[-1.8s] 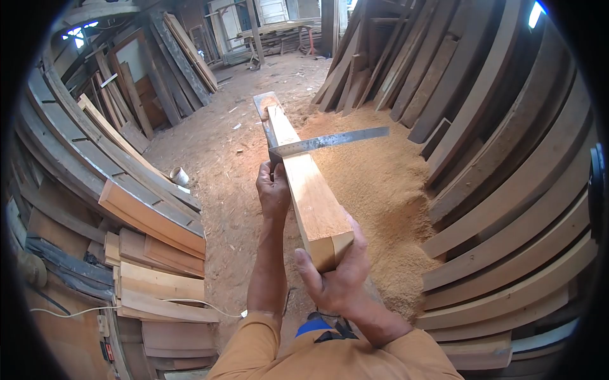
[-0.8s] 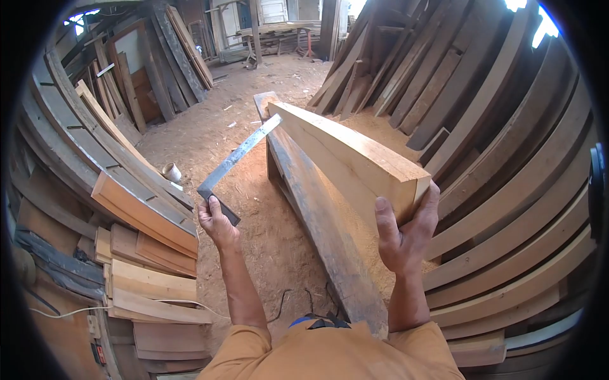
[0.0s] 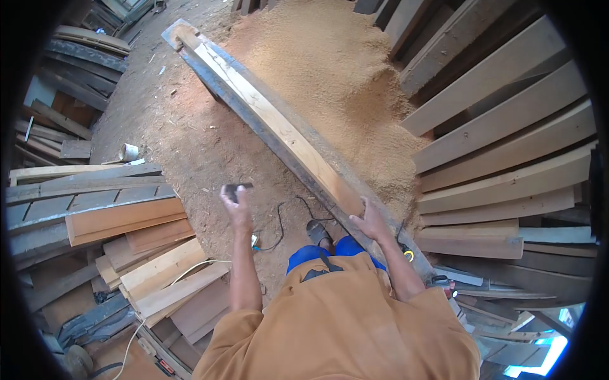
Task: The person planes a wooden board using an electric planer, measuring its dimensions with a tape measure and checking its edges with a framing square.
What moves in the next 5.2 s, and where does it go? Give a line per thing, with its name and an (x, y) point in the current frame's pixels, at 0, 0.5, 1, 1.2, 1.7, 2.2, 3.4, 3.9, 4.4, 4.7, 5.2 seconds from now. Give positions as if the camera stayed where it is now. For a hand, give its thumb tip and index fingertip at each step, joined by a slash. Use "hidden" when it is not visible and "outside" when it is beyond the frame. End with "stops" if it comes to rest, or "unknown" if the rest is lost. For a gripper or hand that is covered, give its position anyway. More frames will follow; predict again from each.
long pale wooden board: (269, 122) (285, 124) stops
metal framing square: (238, 188) (322, 190) (328, 198) (330, 202) (325, 230) (303, 260) (321, 227) hidden hidden hidden hidden
red electric planer: (443, 287) (435, 291) (437, 290) (446, 267) (407, 233) (343, 193) (343, 163) (365, 205) (261, 108) (222, 73) (236, 74)
left hand: (239, 188)/(227, 185) (335, 187)/(315, 176) (341, 198)/(323, 188) (343, 205)/(326, 193) (338, 234)/(318, 223) (315, 259)/(296, 254) (328, 228)/(312, 219) (356, 250)/(351, 242) (339, 233)/(338, 227) (313, 209)/(311, 205) (301, 204)/(302, 204)
right hand: (354, 216)/(366, 198) (442, 299)/(446, 306) (449, 279)/(445, 280) (459, 258)/(452, 258) (402, 217)/(390, 217) (340, 187)/(340, 190) (319, 155)/(323, 163) (363, 214)/(365, 219) (271, 118)/(279, 131) (229, 80)/(243, 96) (233, 71)/(241, 84)

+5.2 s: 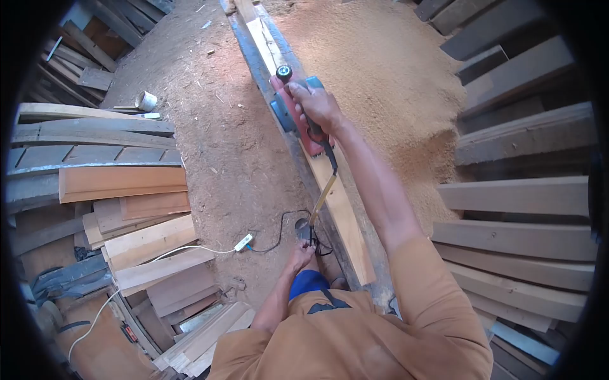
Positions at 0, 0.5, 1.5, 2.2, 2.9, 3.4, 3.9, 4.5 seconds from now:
red electric planer: (301, 112) (384, 270) (269, 46) (288, 109) (250, 29) (300, 87) (324, 117) (286, 66)
left hand: (314, 246)/(314, 245) (321, 279)/(320, 274) (296, 151)/(283, 149) (297, 153)/(290, 154) (296, 152)/(287, 151) (295, 151)/(289, 149) (295, 151)/(293, 151) (294, 149)/(286, 151)
right hand: (292, 86)/(296, 104) (374, 271)/(371, 269) (270, 38)/(276, 57) (316, 166)/(315, 168) (244, 17)/(251, 32) (312, 124)/(311, 129) (327, 166)/(328, 159) (281, 54)/(285, 69)

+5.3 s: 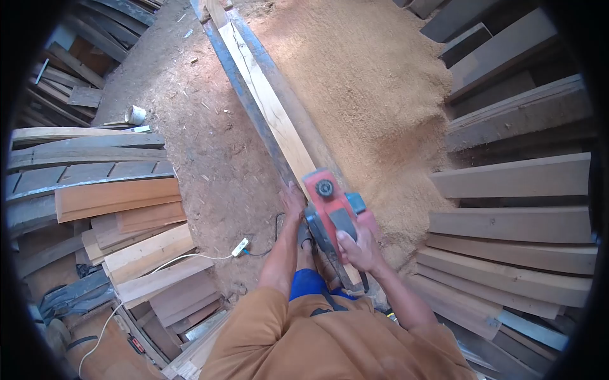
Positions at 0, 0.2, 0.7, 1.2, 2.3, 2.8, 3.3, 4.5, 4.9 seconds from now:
long pale wooden board: (278, 123) (278, 123) (278, 123) (278, 123) (278, 123) (278, 123) (256, 135) (196, 115) (180, 147)
metal framing square: hidden hidden hidden hidden (330, 249) (298, 254) (312, 270) (60, 237) (33, 220)
red electric planer: (336, 218) (303, 157) (272, 106) (403, 289) (401, 349) (405, 358) stops
left hand: (293, 182)/(282, 174) (294, 184)/(284, 177) (294, 182)/(283, 177) (293, 194)/(280, 186) (345, 253)/(336, 236) (309, 257)/(308, 259) (320, 262)/(314, 266) (85, 285)/(78, 270) (73, 281)/(66, 269)
right hand: (339, 232)/(341, 236) (303, 158)/(303, 167) (266, 90)/(273, 107) (414, 284)/(407, 283) (413, 353)/(411, 352) (381, 318)/(396, 305) (346, 286)/(365, 267) unknown

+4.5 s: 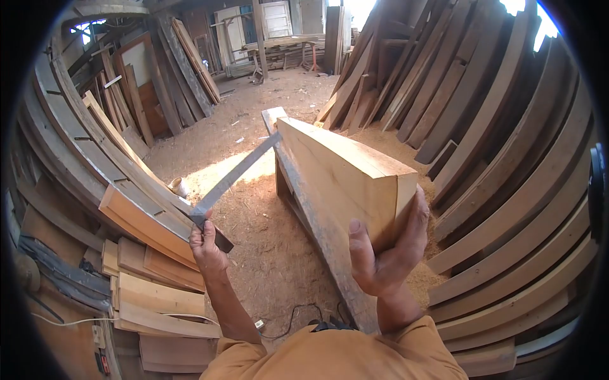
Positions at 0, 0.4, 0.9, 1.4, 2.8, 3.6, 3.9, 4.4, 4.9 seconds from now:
long pale wooden board: (333, 171) (327, 179) (315, 191) (309, 192) (307, 188) (339, 190) (335, 220) (326, 239) (312, 220)
metal framing square: (228, 180) (297, 150) (337, 159) (324, 150) (233, 162) (234, 193) (240, 219) (306, 277) (351, 309)
left hand: (209, 221)/(211, 210) (258, 191)/(255, 185) (294, 183)/(297, 180) (287, 165)/(290, 165) (216, 199)/(215, 198) (220, 225)/(219, 226) (227, 245)/(225, 243) (299, 279)/(285, 271) (361, 312)/(346, 297)
right hand: (361, 224)/(412, 182) (337, 254)/(398, 210) (316, 278)/(373, 239) (311, 283)/(368, 245) (321, 254)/(384, 203) (368, 268)/(406, 236) (376, 316)/(398, 302) (370, 332)/(384, 320) outside

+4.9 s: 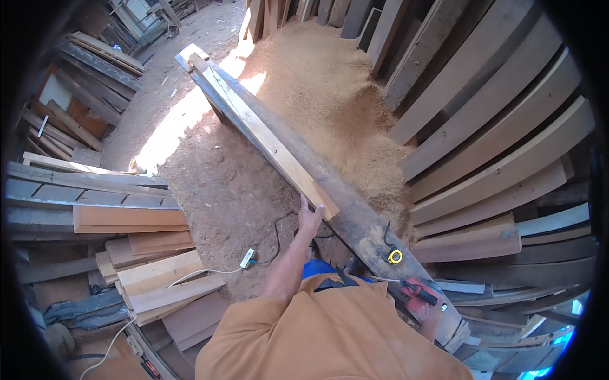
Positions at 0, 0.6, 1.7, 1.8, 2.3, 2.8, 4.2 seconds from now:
metal framing square: (309, 204) (311, 206) (275, 236) (274, 235) (313, 235) hidden hidden
red electric planer: (421, 295) (426, 267) (249, 129) (241, 120) (283, 157) (318, 200) (278, 148)
left hand: (321, 204)/(300, 193) (322, 208)/(304, 195) (283, 233)/(275, 235) (282, 233)/(270, 234) (324, 238)/(312, 228) (356, 267)/(354, 257) (310, 249)/(309, 248)
right hand: (439, 300)/(436, 307) (446, 253)/(439, 255) (255, 131)/(263, 143) (244, 120)/(251, 131) (282, 158)/(287, 167) (325, 217)/(327, 214) (282, 152)/(284, 160)

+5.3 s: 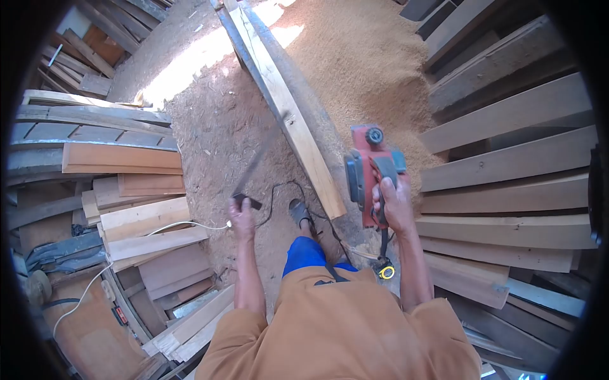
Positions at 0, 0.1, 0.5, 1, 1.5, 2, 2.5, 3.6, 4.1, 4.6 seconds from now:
metal framing square: (249, 173) (296, 157) (332, 148) (301, 135) (244, 138) (320, 120) (282, 117) (226, 163) (233, 151) hidden
red electric planer: (375, 175) (384, 189) (374, 205) (350, 205) (301, 111) (376, 175) (337, 168) (246, 32) (283, 91) (244, 29)
left hand: (245, 199)/(245, 196) (273, 187)/(273, 185) (304, 165)/(304, 163) (285, 168)/(285, 166) (240, 174)/(239, 174) (291, 139)/(292, 137) (269, 152)/(269, 150) (227, 192)/(226, 190) (233, 170)/(232, 169) (272, 100)/(266, 102)
right hand: (384, 177)/(374, 176) (391, 190)/(383, 189) (380, 221)/(374, 214) (352, 222)/(352, 216) (302, 98)/(301, 107) (379, 176)/(374, 181) (337, 176)/(337, 175) (239, 15)/(242, 27) (283, 95)/(288, 106) (236, 17)/(243, 30)

